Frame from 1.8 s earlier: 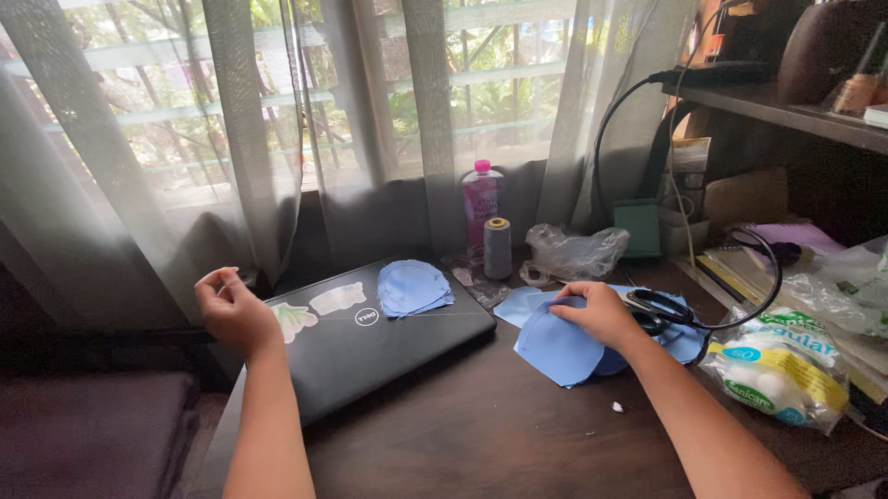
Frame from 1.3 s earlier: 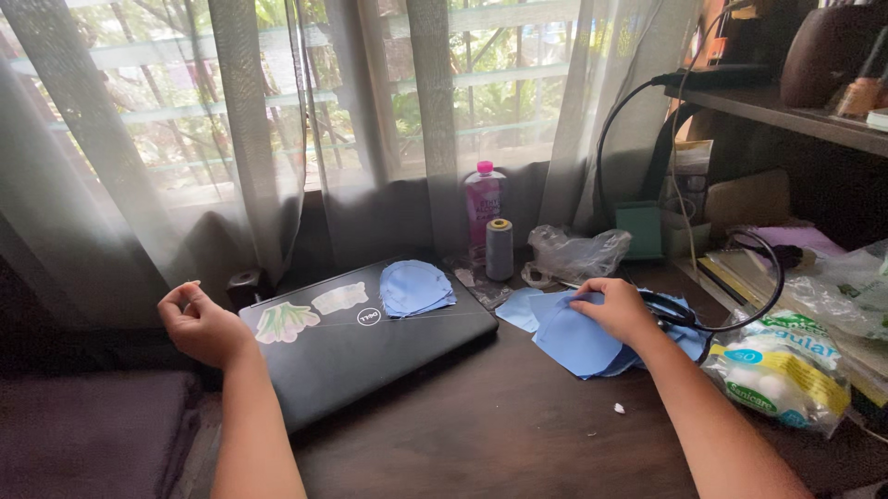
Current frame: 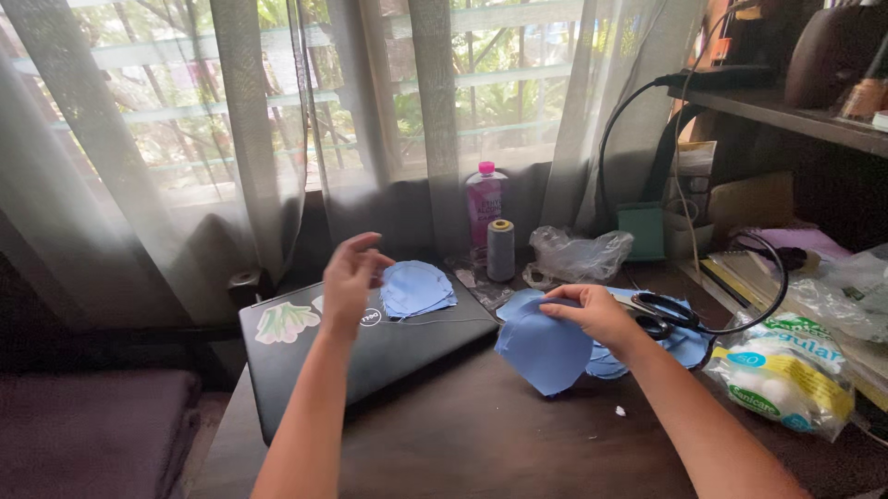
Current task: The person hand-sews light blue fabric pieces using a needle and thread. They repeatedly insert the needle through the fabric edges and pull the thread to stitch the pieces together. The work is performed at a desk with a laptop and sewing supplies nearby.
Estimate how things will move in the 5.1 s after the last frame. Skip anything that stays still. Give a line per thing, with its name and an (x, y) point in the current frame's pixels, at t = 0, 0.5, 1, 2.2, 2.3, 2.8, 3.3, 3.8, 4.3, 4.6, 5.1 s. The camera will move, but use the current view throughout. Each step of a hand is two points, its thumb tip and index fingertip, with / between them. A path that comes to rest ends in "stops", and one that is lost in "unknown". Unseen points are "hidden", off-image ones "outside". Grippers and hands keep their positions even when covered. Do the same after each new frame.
light blue fabric piece with stitched edge: (544, 348) (530, 351) (530, 354) (532, 359) (529, 358) (522, 353) (532, 355) (549, 352) stops
sewing needle with thread: (379, 238) (498, 295) (503, 303) (520, 314) (518, 315) (503, 306) (415, 258) (322, 245) (376, 265) (330, 260) (299, 259)
left hand: (372, 255)/(376, 241) (499, 307)/(492, 302) (502, 311)/(499, 313) (521, 319)/(523, 315) (519, 318)/(521, 312) (504, 307)/(505, 323) (431, 266)/(439, 270) (330, 252)/(339, 254) (371, 275)/(367, 279) (330, 265)/(331, 271) (302, 263)/(305, 267)
right hand: (542, 309)/(538, 305) (530, 313)/(525, 310) (527, 314)/(522, 309) (526, 317)/(521, 315) (525, 320)/(520, 316) (522, 322)/(515, 316) (526, 323)/(523, 316) (537, 318)/(534, 313) stops

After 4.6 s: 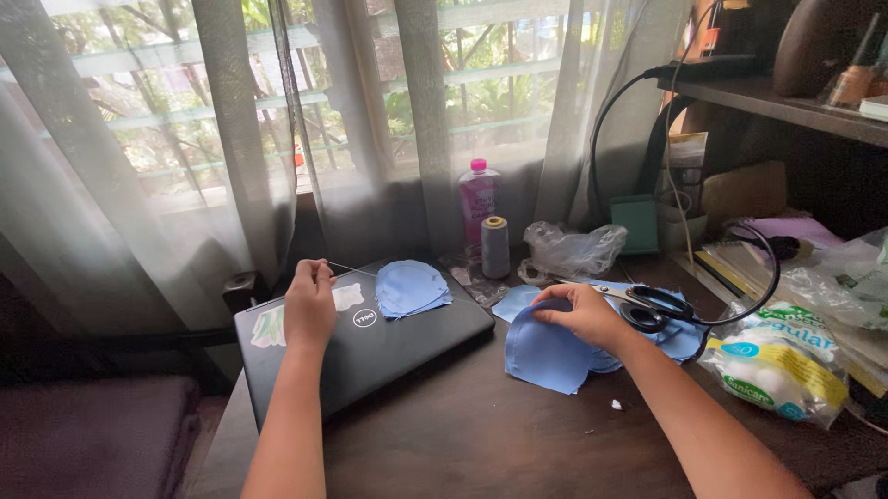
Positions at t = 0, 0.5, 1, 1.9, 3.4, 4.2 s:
light blue fabric piece with stitched edge: (547, 349) (543, 351) (532, 351) (524, 350) (519, 351) (517, 354)
sewing needle with thread: (323, 261) (292, 260) (419, 250) (502, 303) stops
left hand: (324, 265)/(325, 272) (296, 264)/(298, 268) (412, 259)/(417, 261) (503, 307)/(501, 313) (505, 309)/(498, 321) (506, 308)/(507, 296)
right hand: (533, 317)/(531, 311) (534, 319)/(533, 313) (524, 317)/(523, 313) (520, 313)/(521, 309) (519, 315)/(516, 294) (518, 322)/(514, 303)

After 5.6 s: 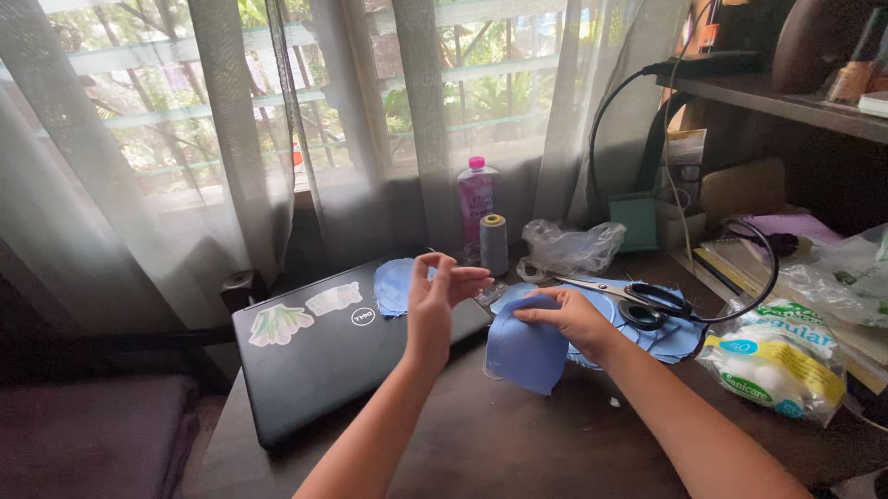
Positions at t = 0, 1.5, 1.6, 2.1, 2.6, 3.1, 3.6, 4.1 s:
light blue fabric piece with stitched edge: (526, 348) (549, 342) (549, 341) (544, 345) (532, 348) (528, 351) stops
sewing needle with thread: (433, 252) (284, 264) (278, 264) (309, 260) (485, 294) (498, 304) (499, 305) (506, 309)
left hand: (446, 260)/(454, 263) (288, 268)/(291, 277) (280, 269)/(286, 276) (298, 253)/(306, 259) (483, 301)/(482, 299) (496, 315)/(494, 314) (495, 314)/(493, 315) (494, 324)/(493, 321)
right hand: (520, 315)/(513, 309) (539, 311)/(541, 306) (537, 311)/(539, 307) (536, 310)/(534, 306) (526, 312)/(521, 308) (521, 315)/(519, 311) stops

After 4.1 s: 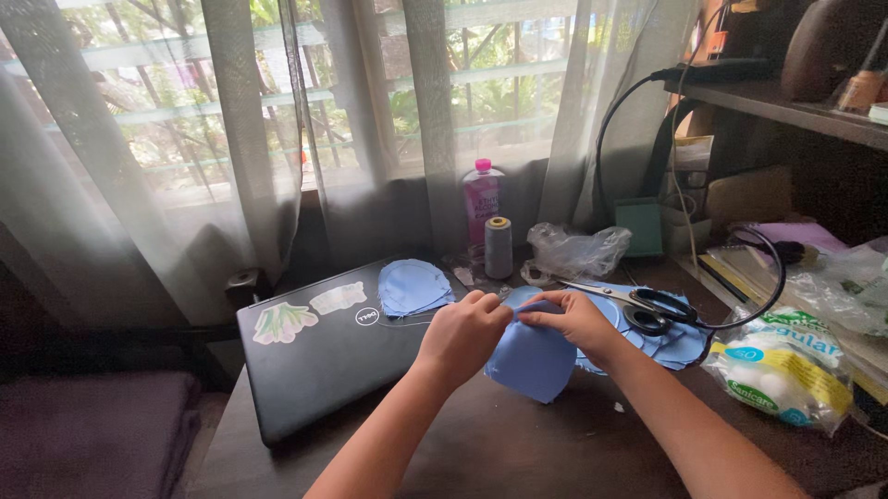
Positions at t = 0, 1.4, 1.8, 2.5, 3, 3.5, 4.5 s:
sewing needle with thread: (512, 310) (511, 311) (415, 264) (378, 267) (337, 267) (309, 265) (404, 264)
left hand: (500, 325)/(499, 322) (507, 311)/(505, 313) (424, 262)/(429, 266) (375, 274)/(369, 279) (340, 270)/(335, 274) (323, 272)/(319, 277) (401, 261)/(402, 266)

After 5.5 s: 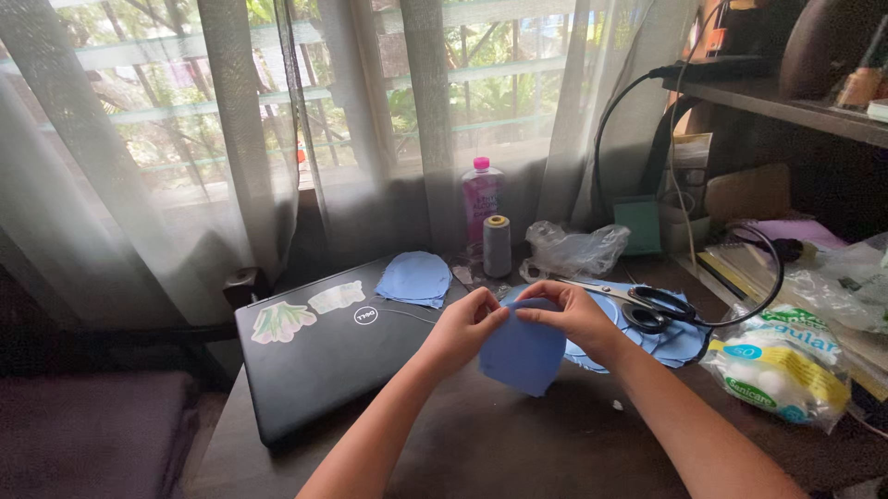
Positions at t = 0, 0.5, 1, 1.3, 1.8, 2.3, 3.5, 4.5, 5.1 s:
light blue fabric piece with stitched edge: (522, 351) (521, 349) (522, 351) (522, 352) (522, 350) (529, 347) (535, 349) (547, 348) (546, 349)
sewing needle with thread: (508, 308) (510, 306) (510, 307) (511, 306) (511, 304) hidden (440, 261) (311, 250) (318, 256)
left hand: (510, 312)/(498, 319) (506, 310)/(497, 316) (508, 307)/(499, 315) (508, 308)/(501, 316) (506, 307)/(507, 308) (510, 315)/(507, 301) (432, 271)/(426, 271) (317, 257)/(322, 258) (318, 252)/(325, 255)
right hand: (520, 315)/(516, 306) (520, 316)/(517, 304) (522, 314)/(517, 303) (522, 316)/(517, 303) (521, 314)/(518, 300) (526, 307)/(521, 306) (527, 316)/(526, 307) (535, 317)/(535, 308) (535, 320)/(536, 310)

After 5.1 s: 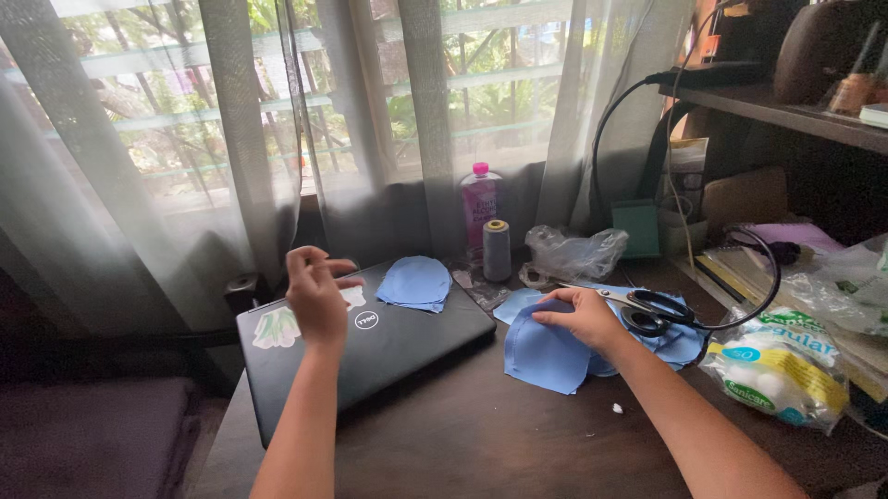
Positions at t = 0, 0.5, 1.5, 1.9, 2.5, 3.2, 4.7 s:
light blue fabric piece with stitched edge: (547, 349) (536, 352) (532, 353) (529, 353) (531, 353) (525, 350) (538, 350)
sewing needle with thread: (319, 256) (500, 298) (506, 308) (507, 308) (515, 311) (500, 302) (383, 247)
left hand: (319, 252)/(326, 256) (494, 317)/(493, 311) (501, 320)/(496, 323) (499, 323)/(494, 324) (516, 318)/(513, 316) (496, 305)/(493, 319) (376, 256)/(378, 261)
right hand: (536, 320)/(536, 310) (528, 316)/(524, 311) (525, 317)/(521, 311) (525, 317)/(520, 312) (524, 316)/(523, 312) (521, 322)/(515, 318) (532, 314)/(528, 310)

